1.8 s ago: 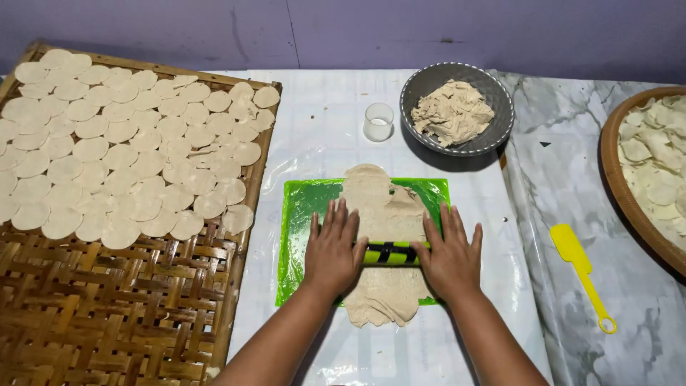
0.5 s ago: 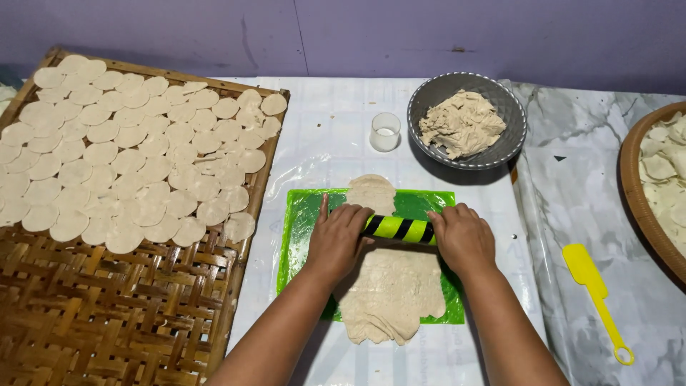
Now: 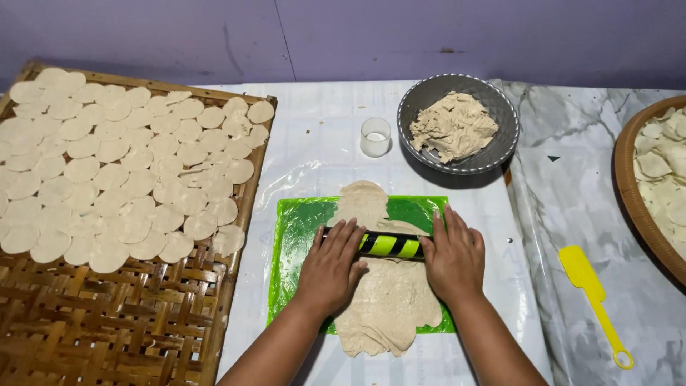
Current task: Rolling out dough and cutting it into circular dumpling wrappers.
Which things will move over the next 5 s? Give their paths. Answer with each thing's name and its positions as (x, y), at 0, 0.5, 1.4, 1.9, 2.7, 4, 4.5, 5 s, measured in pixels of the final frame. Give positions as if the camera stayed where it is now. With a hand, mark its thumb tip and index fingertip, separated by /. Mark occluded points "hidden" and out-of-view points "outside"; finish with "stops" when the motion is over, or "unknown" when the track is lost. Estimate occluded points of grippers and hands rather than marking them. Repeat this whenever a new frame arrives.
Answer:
green and black striped rolling pin: (388, 244) (395, 224) (398, 287) (394, 237) (388, 243) (387, 219) (385, 191) (381, 180)
left hand: (367, 263)/(359, 226) (371, 218)/(362, 193) (359, 291)/(355, 260) (363, 209)/(353, 184) (362, 221)/(355, 195) (359, 232)/(346, 202) (357, 165)/(345, 149) (343, 152)/(337, 129)
right hand: (423, 238)/(438, 213) (423, 200)/(435, 177) (420, 315)/(438, 280) (417, 202)/(429, 179) (413, 221)/(428, 198) (400, 239)/(424, 203) (393, 179)/(412, 161) (412, 200)/(414, 170)

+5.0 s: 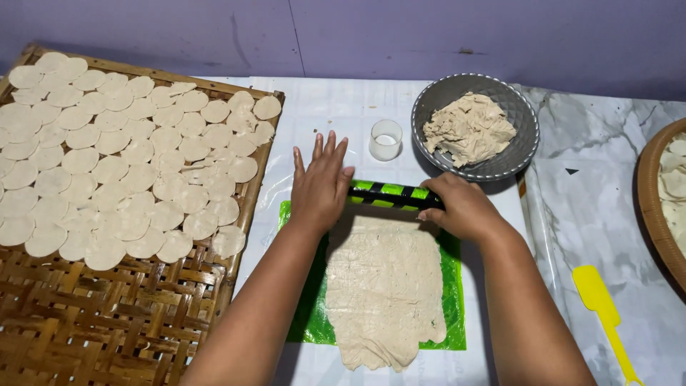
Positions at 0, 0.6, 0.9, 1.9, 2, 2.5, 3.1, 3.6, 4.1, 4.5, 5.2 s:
green and black striped rolling pin: (390, 195) (385, 220) (387, 205) (378, 284) (379, 286) (380, 310) (377, 347) (378, 309) (379, 333) (381, 367) (395, 314)
left hand: (352, 166)/(346, 140) (354, 207)/(348, 183) (352, 181)/(348, 159) (319, 213)/(294, 184) (336, 213)/(310, 179) (337, 268)/(332, 235) (326, 344)/(323, 308) (334, 275)/(327, 247) (337, 318)/(335, 281) (323, 367)/(329, 339) (363, 254)/(345, 216)
right hand: (422, 219)/(425, 186) (411, 208)/(420, 192) (410, 177)/(422, 180) (415, 315)/(423, 272) (422, 272)/(435, 246) (419, 273)/(432, 248) (418, 353)/(449, 318) (419, 277)/(436, 251) (418, 333)/(437, 296) outside/(442, 356) (447, 256)/(459, 232)

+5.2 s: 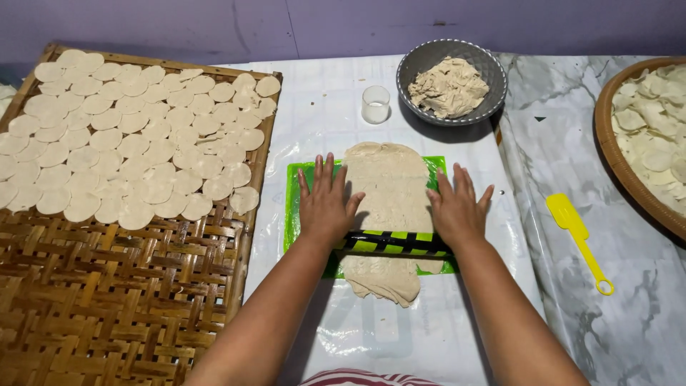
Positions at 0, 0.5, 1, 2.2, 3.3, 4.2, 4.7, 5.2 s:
green and black striped rolling pin: (392, 243) (389, 267) (386, 295) (382, 228) (427, 241) (392, 234) (390, 238) (391, 246)
left hand: (361, 193)/(342, 165) (353, 235)/(346, 208) (346, 303)/(348, 273) (357, 220)/(343, 188) (378, 297)/(377, 269) (359, 197)/(349, 177) (365, 248)/(359, 215) (356, 257)/(349, 222)
right hand: (431, 190)/(439, 171) (426, 232)/(432, 211) (421, 315)/(424, 269) (403, 231)/(425, 194) (466, 273)/(480, 245) (421, 204)/(426, 184) (423, 255)/(434, 222) (427, 266)/(429, 231)

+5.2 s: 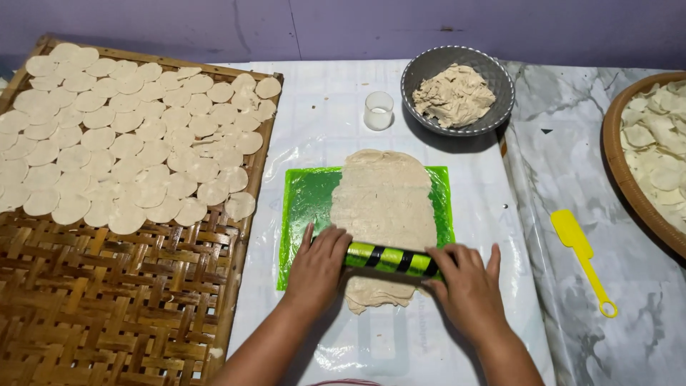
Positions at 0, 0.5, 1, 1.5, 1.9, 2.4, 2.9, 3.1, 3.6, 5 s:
green and black striped rolling pin: (390, 261) (379, 268) (381, 237) (374, 274) (385, 276) (381, 315) (382, 268) (380, 250) (376, 219) (378, 222)
left hand: (353, 270)/(347, 235) (348, 251)/(337, 225) (349, 188)/(330, 165) (336, 263)/(332, 234) (341, 237)/(329, 203) (346, 324)/(332, 288) (344, 281)/(341, 253) (354, 247)/(340, 215) (348, 185)/(328, 157) (346, 216)/(335, 191)
right hand: (427, 283)/(430, 247) (410, 258)/(417, 229) (408, 193)/(419, 173) (407, 273)/(422, 243) (417, 240)/(423, 217) (416, 334)/(416, 295) (422, 287)/(420, 254) (402, 250)/(420, 217) (396, 186)/(404, 159) (391, 235)/(400, 206)

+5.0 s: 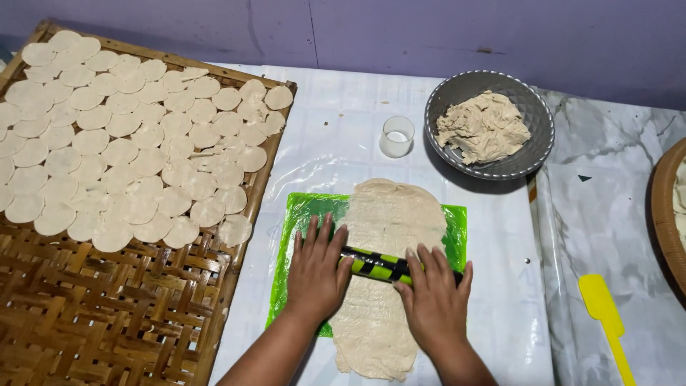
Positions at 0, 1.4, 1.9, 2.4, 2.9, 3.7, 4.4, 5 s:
green and black striped rolling pin: (386, 268) (382, 240) (502, 277) (537, 270) (517, 264) stops
yellow plastic spatula: (612, 329) (612, 329) (612, 329) (612, 329) (604, 335) (372, 355) (472, 364) (485, 301)
left hand: (350, 256)/(342, 226) (359, 236)/(351, 200) (301, 275)/(284, 239) (302, 279)/(286, 247) stops
right hand: (398, 282)/(412, 251) (395, 262)/(400, 225) (489, 329)/(526, 302) (538, 291)/(581, 281) (592, 352)/(613, 337) (371, 364)/(373, 357) (473, 370)/(464, 357) (482, 306)/(477, 297)

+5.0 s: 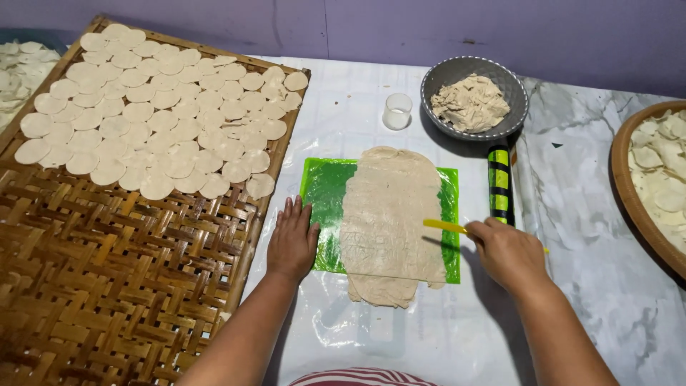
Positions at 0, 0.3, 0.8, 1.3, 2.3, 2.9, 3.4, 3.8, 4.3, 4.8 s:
yellow plastic spatula: (475, 233) (414, 173) (411, 160) (489, 175) (417, 176) (368, 196) (487, 319) (430, 312) (403, 264) (363, 230)
curved strip of dough trimming: hidden hidden hidden (398, 159) (366, 183) (342, 219) (342, 212) (342, 212) (342, 212) hidden
wide ragged dough trimming: (383, 291) (383, 291) (383, 291) (383, 291) (383, 291) (383, 291) (383, 291) (375, 293) (359, 257) (337, 204)
right hand: (473, 236)/(469, 232) (415, 175)/(410, 174) (403, 166)/(402, 160) (490, 174)/(480, 171) (405, 168)/(415, 183) (366, 207)/(355, 187) (472, 317)/(483, 323) (414, 310)/(428, 315) (393, 271)/(408, 271) (365, 246)/(356, 213)

